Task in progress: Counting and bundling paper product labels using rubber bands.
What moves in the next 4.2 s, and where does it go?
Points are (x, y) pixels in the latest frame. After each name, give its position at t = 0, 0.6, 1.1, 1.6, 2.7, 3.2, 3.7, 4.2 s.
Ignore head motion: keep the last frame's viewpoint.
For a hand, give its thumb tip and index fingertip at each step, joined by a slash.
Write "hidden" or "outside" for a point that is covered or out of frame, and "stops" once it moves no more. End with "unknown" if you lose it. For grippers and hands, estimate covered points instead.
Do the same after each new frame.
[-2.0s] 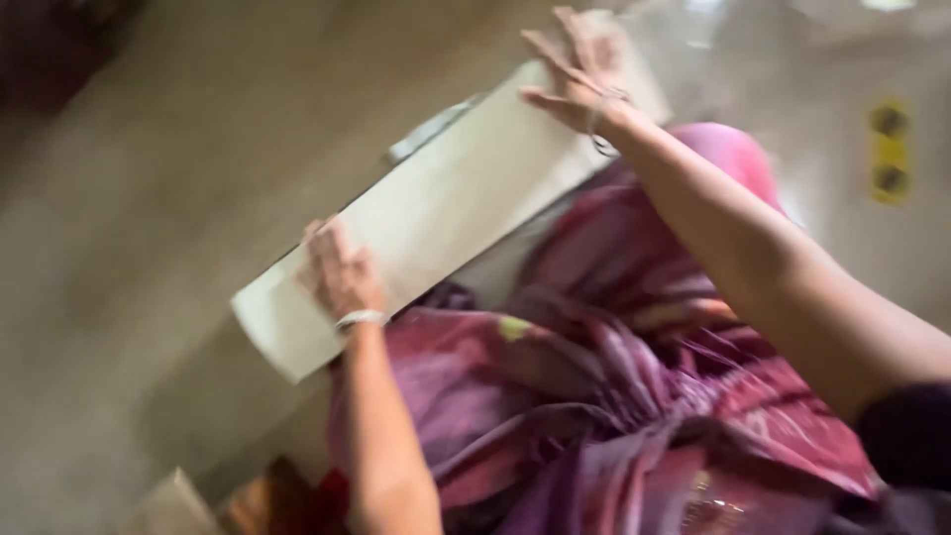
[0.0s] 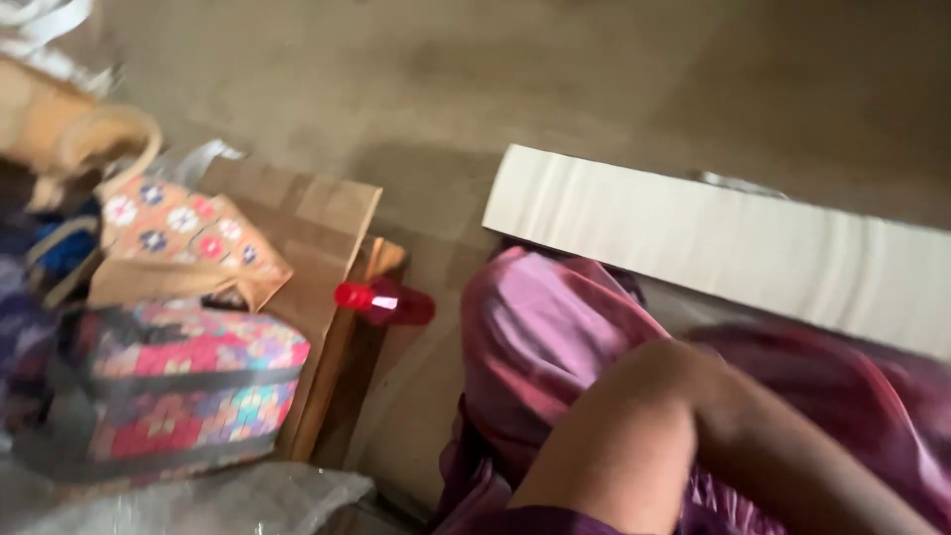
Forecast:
rubber-banded bundle of labels: hidden hidden outside outside (879, 206) (802, 250) (832, 186) (716, 205)
left hand: (817, 329)/(833, 322) (570, 166)/(565, 155) (589, 152)/(579, 146) (588, 150)/(582, 150) (590, 152)/(587, 146) (603, 159)/(604, 152) (611, 172)/(610, 165) (573, 171)/(568, 166)

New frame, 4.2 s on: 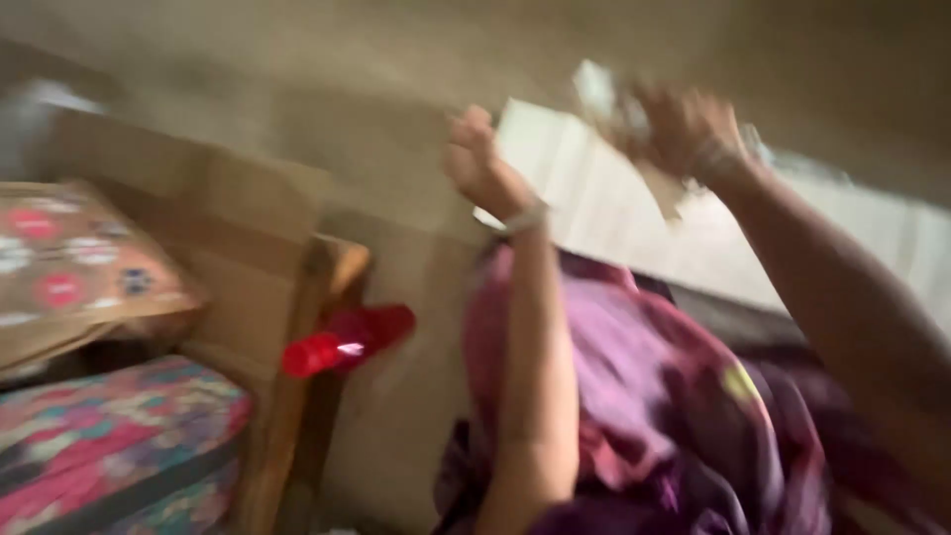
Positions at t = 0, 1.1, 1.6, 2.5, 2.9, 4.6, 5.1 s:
long tray packed with white paper labels: (721, 238) (721, 238) (721, 238) (721, 238) (721, 238) (761, 192) (733, 213)
rubber-banded bundle of labels: (632, 134) (582, 124) (589, 207) (869, 199) outside hidden hidden
left hand: (474, 121)/(464, 114) (422, 125)/(415, 110) (534, 88)/(544, 82) (638, 168)/(636, 120) (471, 100)/(442, 121) (428, 121)/(414, 124) (452, 112)/(423, 151)
right hand: (615, 123)/(626, 77) (586, 168)/(586, 128) (634, 223)/(626, 191) (904, 220)/outside outside unknown

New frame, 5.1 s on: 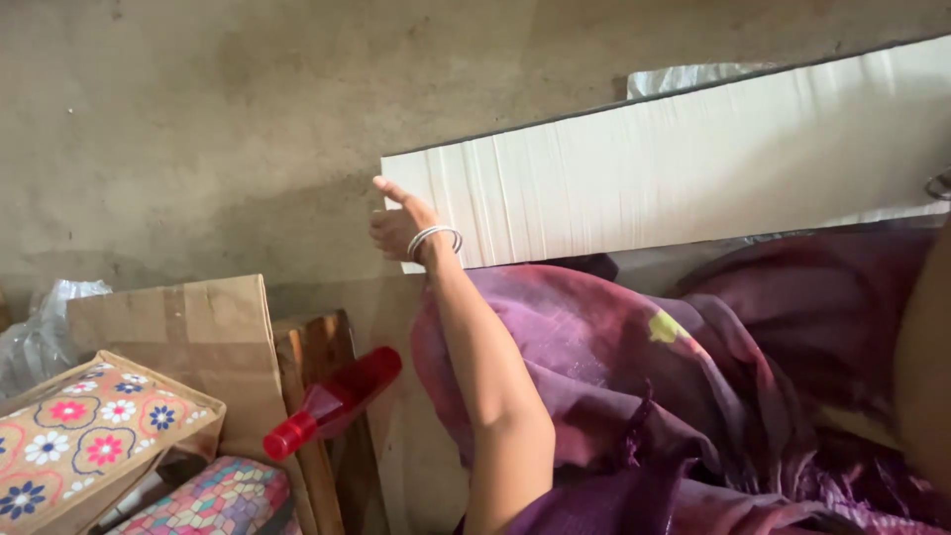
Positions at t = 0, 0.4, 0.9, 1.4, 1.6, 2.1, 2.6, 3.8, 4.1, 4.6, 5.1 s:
long tray packed with white paper labels: (676, 166) (648, 87) stops
left hand: (383, 179)/(382, 216) (505, 146)/(480, 107) (485, 150)/(468, 112) (497, 117)/(500, 121) (496, 118)/(500, 124) (516, 163)/(470, 111) (513, 169)/(442, 111) (547, 144)/(526, 101) (810, 111)/(852, 46) (924, 97)/(945, 73) (924, 90)/(933, 65)

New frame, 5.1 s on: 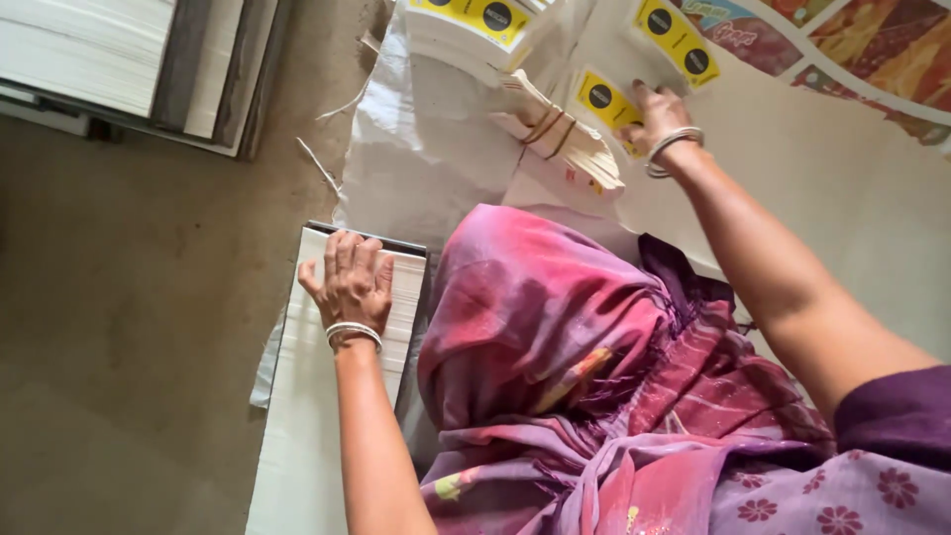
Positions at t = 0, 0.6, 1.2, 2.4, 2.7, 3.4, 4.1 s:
small stack of yellow labels: (612, 110) (606, 91) (610, 98) (408, 149) (382, 156) (402, 228) (400, 234)
left hand: (391, 257)/(374, 245) (389, 255)/(372, 242) (386, 255)/(372, 244) (386, 255)/(371, 239) (377, 256)/(367, 244) (380, 260)/(369, 244) (378, 260)/(356, 232)
right hand: (616, 137)/(634, 85) (649, 110)/(645, 86) (646, 99)/(636, 93) (442, 147)/(433, 139) (383, 171)/(387, 140) (322, 212)/(330, 201) (285, 231)/(311, 208)

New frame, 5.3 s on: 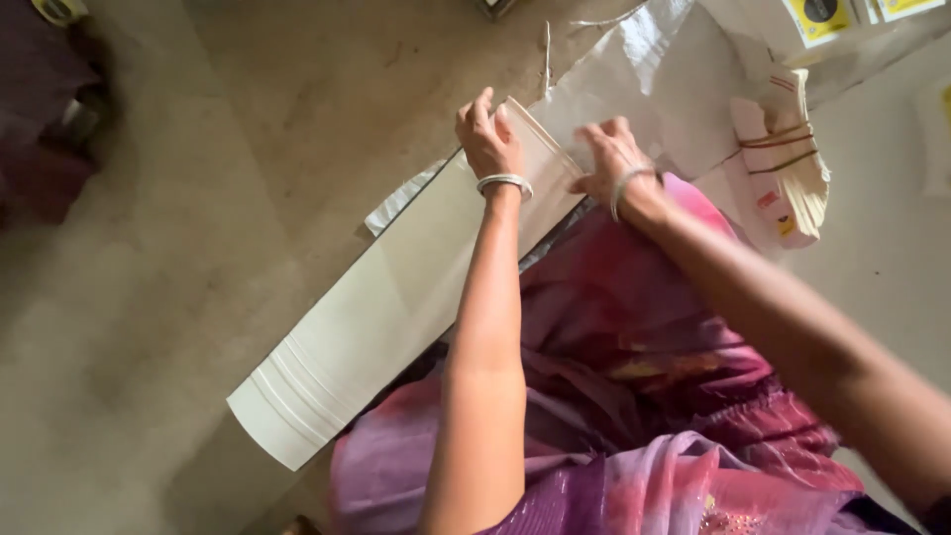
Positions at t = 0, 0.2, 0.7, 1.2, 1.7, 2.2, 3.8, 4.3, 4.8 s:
rubber-banded bundle of labels: (782, 156) (782, 156) (782, 156) (782, 156) (795, 117) (795, 210) (820, 211) stops
small stack of yellow labels: hidden hidden hidden hidden hidden (938, 74) (920, 51) (703, 66) (684, 61)
left hand: (501, 110)/(489, 93) (517, 88)/(498, 93) (519, 94)/(516, 78) (502, 89)/(504, 84) (571, 154)/(567, 107) (547, 149)/(543, 112) (542, 116)/(548, 100) (577, 140)/(566, 122) (582, 131)/(555, 133)
right hand: (579, 199)/(582, 165) (533, 208)/(550, 158) (533, 221)/(538, 211) (533, 214)/(535, 190) (736, 107)/(773, 62) (793, 206)/(793, 164) (905, 117)/outside (725, 79)/(724, 64) (721, 73)/(722, 56)

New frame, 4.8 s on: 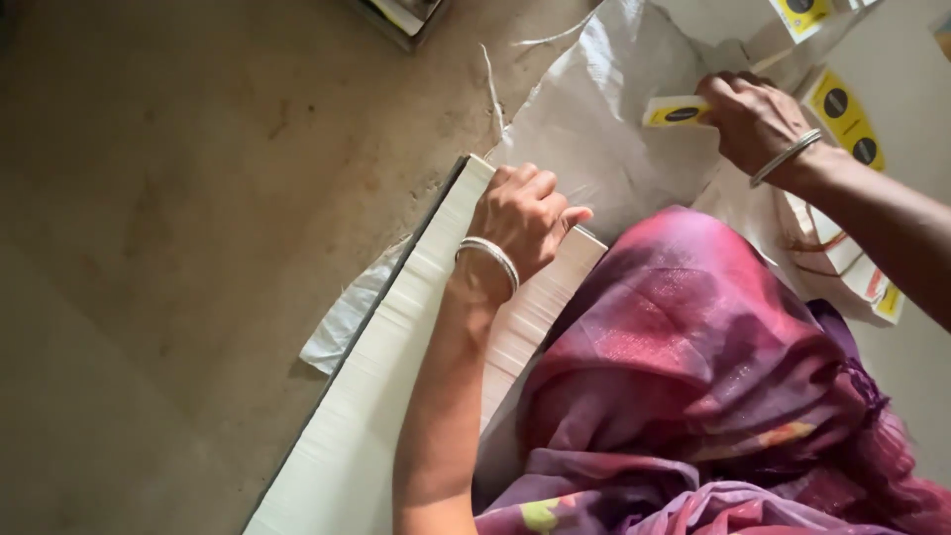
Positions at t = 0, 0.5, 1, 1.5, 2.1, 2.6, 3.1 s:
small stack of yellow labels: (687, 113) (680, 124) (616, 150) (571, 170) (565, 173) (582, 192) (538, 169)
left hand: (589, 215)/(554, 221) (583, 211)/(559, 211) (581, 210)/(566, 203) (580, 214)/(568, 208) (428, 126)/(426, 132) (456, 154)/(462, 164) (512, 182)/(459, 145)
right hand: (714, 111)/(712, 93) (685, 142)/(681, 114) (580, 125)/(573, 110) (513, 129)/(535, 121) (511, 129)/(513, 126) (497, 149)/(514, 145) (513, 176)/(528, 159)

